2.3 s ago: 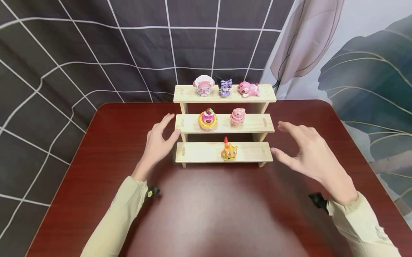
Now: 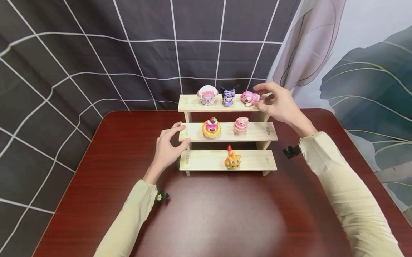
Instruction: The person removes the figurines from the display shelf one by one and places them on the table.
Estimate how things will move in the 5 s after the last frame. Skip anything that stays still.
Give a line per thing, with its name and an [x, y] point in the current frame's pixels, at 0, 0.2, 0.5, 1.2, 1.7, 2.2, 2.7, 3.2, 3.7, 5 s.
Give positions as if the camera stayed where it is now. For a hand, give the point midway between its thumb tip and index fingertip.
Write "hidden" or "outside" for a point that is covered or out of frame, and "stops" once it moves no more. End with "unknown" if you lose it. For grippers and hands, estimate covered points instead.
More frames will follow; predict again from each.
pink lying bear figurine: [250, 99] [251, 98] [251, 98] [251, 99] [252, 99] [253, 100] [253, 107] [251, 115] [246, 125] [221, 157]
right hand: [259, 96] [257, 97] [255, 98] [254, 98] [255, 99] [258, 100] [259, 106] [255, 116] [249, 125] [225, 158]

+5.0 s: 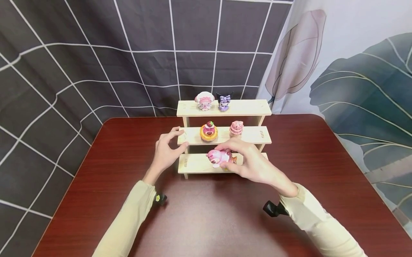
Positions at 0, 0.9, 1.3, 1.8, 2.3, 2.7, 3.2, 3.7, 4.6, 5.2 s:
pink lying bear figurine: [218, 157] [203, 176] [200, 183] [194, 192] [189, 201] [187, 203] [184, 204] stops
right hand: [222, 159] [205, 177] [200, 184] [194, 194] [189, 203] [186, 205] [184, 207] [182, 208] [189, 204] [204, 187]

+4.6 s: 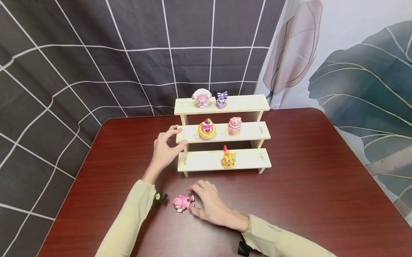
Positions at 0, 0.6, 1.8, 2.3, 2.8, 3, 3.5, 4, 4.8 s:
right hand: [189, 201] [204, 184] [241, 118] [244, 103] [244, 96] [242, 95] [237, 92] [230, 93] [225, 96]

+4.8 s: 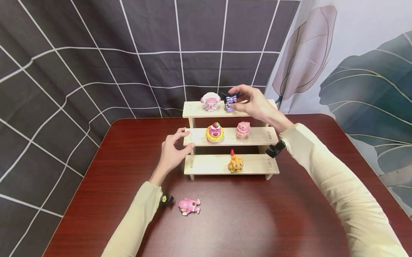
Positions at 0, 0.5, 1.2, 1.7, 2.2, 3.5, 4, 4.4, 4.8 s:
black and purple figurine with striped bow: [230, 102] [230, 102] [231, 102] [232, 104] [234, 106] [233, 120] [230, 124] [229, 133] [226, 142]
right hand: [234, 100] [233, 100] [233, 100] [234, 101] [236, 104] [236, 119] [233, 124] [231, 132] [228, 142]

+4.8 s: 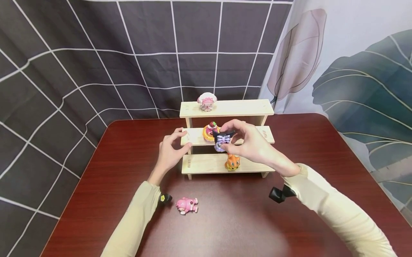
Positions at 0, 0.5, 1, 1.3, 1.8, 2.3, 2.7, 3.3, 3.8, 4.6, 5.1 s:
black and purple figurine with striped bow: [223, 141] [222, 150] [217, 162] [215, 170] [212, 181] [210, 187] [209, 193] [207, 200] [205, 202] stops
right hand: [225, 140] [224, 151] [219, 162] [216, 170] [214, 182] [212, 189] [211, 195] [208, 202] stops

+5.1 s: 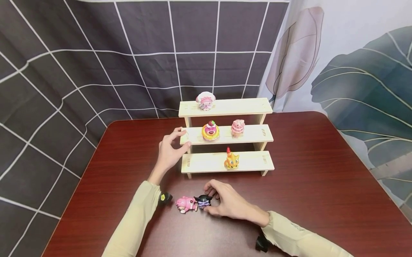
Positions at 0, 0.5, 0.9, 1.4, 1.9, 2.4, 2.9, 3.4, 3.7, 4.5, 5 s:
right hand: [207, 202] [212, 201] [220, 200] [227, 178] [234, 151] [236, 131] [233, 117] [230, 105] [227, 102] [221, 98] [217, 97]

